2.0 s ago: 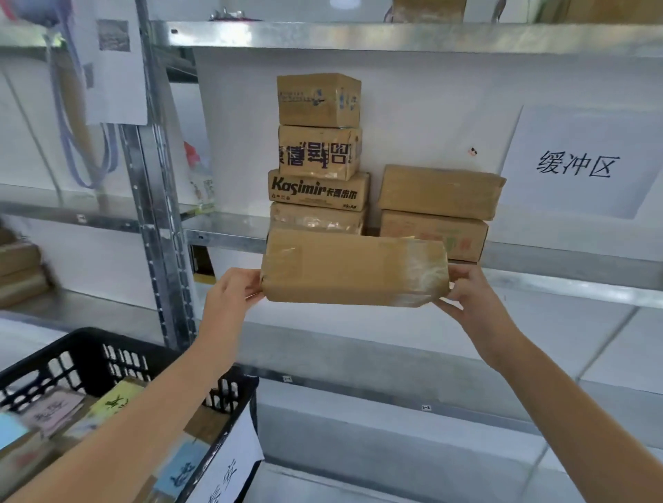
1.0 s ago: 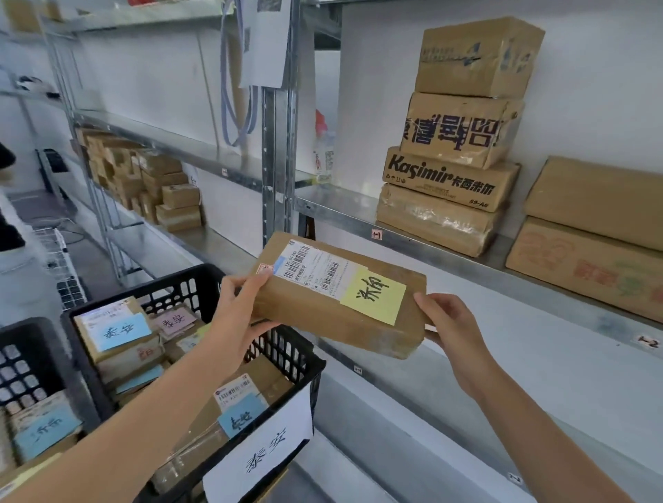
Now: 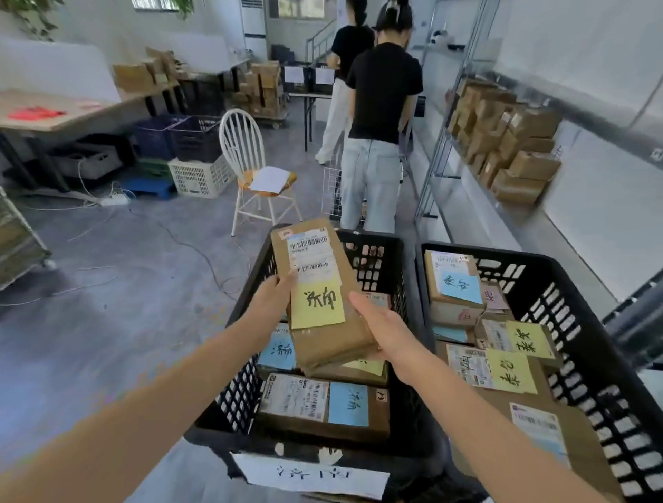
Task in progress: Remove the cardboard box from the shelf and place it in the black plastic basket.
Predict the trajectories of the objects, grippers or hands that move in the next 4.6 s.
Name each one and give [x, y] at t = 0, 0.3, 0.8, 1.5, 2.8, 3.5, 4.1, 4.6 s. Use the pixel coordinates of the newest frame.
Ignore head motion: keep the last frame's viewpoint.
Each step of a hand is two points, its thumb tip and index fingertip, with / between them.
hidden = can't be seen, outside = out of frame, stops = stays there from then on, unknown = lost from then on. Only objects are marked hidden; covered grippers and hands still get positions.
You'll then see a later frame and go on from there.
long cardboard box with yellow note: [321, 296] [303, 300] [292, 287] [289, 295] stops
left hand: [294, 270]/[303, 284] [281, 289]/[288, 294] [282, 298]/[287, 271] [312, 259]/[314, 260] unknown
right hand: [348, 290]/[344, 302] [323, 306]/[320, 311] [303, 301]/[308, 294] [344, 258]/[356, 245] unknown

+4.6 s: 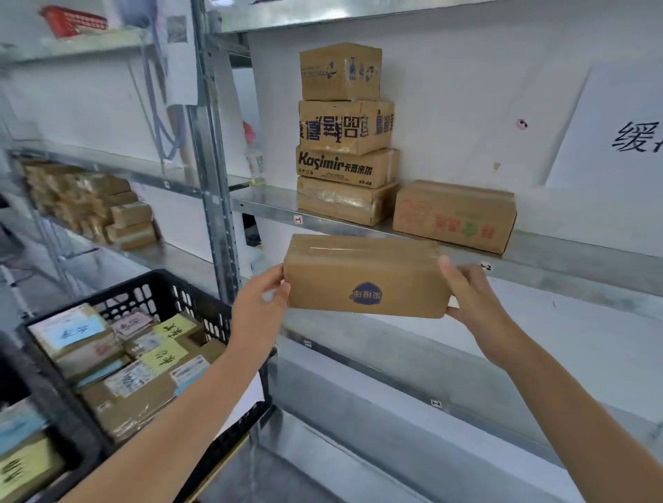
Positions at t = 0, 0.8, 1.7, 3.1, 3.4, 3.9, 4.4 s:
long cardboard box with blue logo and blue note: [367, 276] [48, 344] outside outside outside outside outside
left hand: [286, 285]/[296, 263] outside outside outside outside outside outside
right hand: [438, 258]/[436, 269] [148, 321]/[159, 314] outside/[32, 311] outside outside outside outside

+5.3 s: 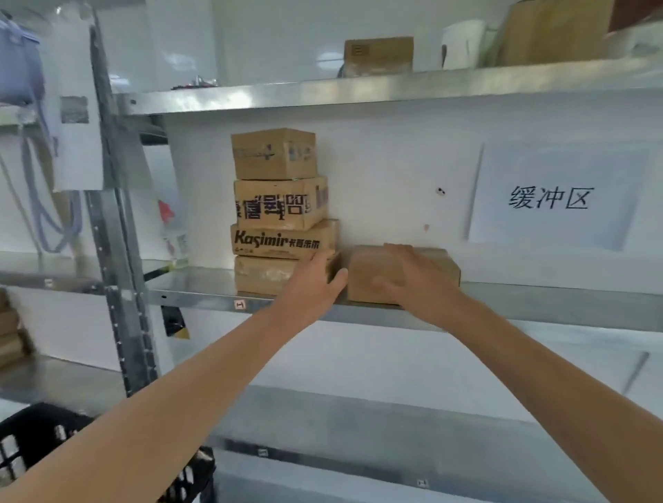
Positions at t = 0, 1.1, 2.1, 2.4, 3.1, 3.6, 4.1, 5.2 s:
cardboard box with red and green print: [402, 275] [432, 245] [439, 265] [426, 286] [287, 308] outside outside outside
left hand: [345, 269]/[335, 252] [375, 258]/[370, 244] [357, 253]/[365, 254] [369, 254]/[369, 258] [208, 311]/[212, 298] outside unknown
right hand: [376, 279]/[383, 249] [478, 277]/[479, 261] [534, 228]/[493, 273] [484, 258]/[493, 278] [334, 302]/[349, 275] outside/[49, 410] outside outside

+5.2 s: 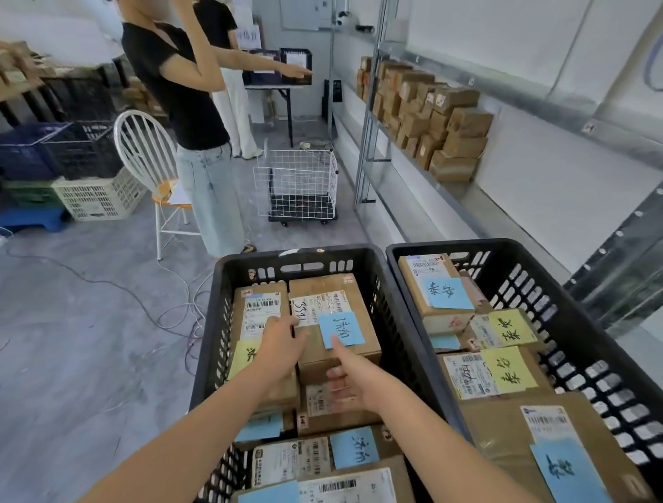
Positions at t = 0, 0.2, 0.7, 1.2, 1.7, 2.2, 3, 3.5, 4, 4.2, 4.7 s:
left hand: [306, 331]/[300, 319] [325, 310]/[321, 299] [445, 294]/[443, 255] outside unknown
right hand: [329, 336]/[324, 378] [360, 303]/[352, 320] [502, 299]/[504, 254] outside unknown

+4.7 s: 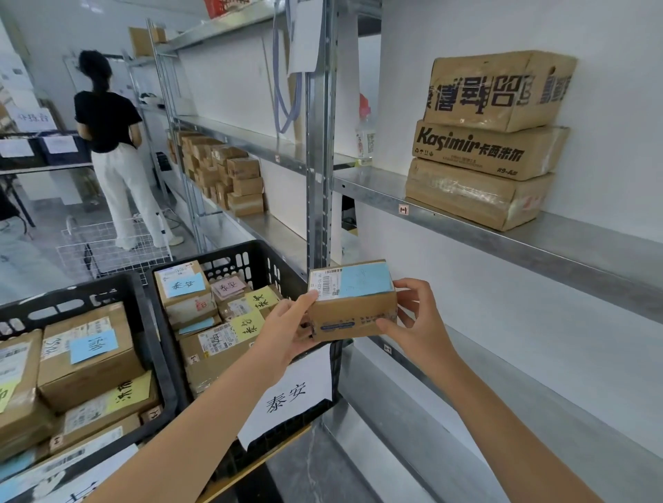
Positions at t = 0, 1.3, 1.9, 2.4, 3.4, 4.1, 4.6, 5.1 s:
small cardboard box with blue print: [352, 300] [237, 275] [244, 263] [253, 265] [248, 261] stops
cardboard box with large dark characters: [498, 90] [498, 90] [498, 90] [498, 90] [498, 90] [498, 90] [487, 91] [357, 138]
left hand: [317, 296]/[312, 306] [185, 262]/[193, 264] [196, 260]/[205, 253] [208, 260]/[216, 253] [262, 202]/[260, 182] [425, 75]/[420, 66] [449, 37]/[459, 64] [326, 115]/[321, 119]
right hand: [373, 320]/[392, 286] [244, 273]/[247, 281] [248, 256]/[256, 267] [257, 263]/[269, 276] [288, 191]/[299, 167] [481, 41]/outside [563, 24]/[516, 81] [389, 121]/[392, 123]

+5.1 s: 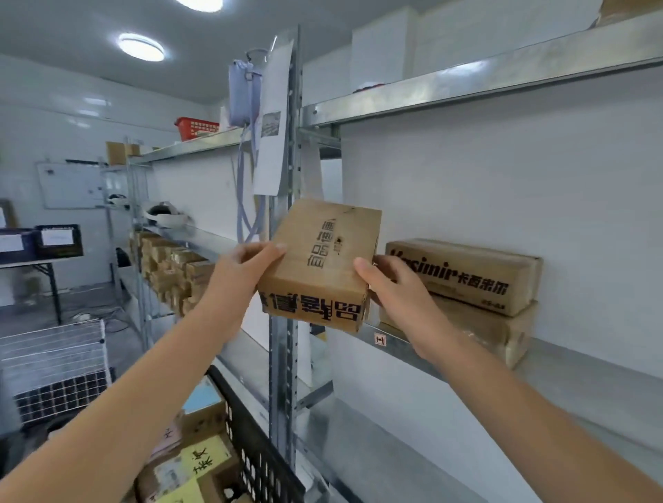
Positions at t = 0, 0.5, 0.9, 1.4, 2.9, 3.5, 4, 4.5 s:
cardboard box with large dark characters: [321, 264] [239, 386] [227, 417] [237, 418] [245, 397] [195, 439] outside outside
left hand: [284, 248]/[279, 249] [190, 409]/[189, 389] [168, 462]/[168, 434] [147, 474]/[168, 457] [109, 459]/[128, 450] [71, 474]/[82, 451] [65, 467]/[82, 443] [76, 463]/[82, 445]
right hand: [357, 258]/[360, 255] [274, 394]/[277, 382] [280, 388]/[268, 410] [283, 385]/[264, 407] [250, 394]/[261, 370] [183, 422]/[194, 397] [134, 464]/[110, 455] [115, 480]/[156, 494]

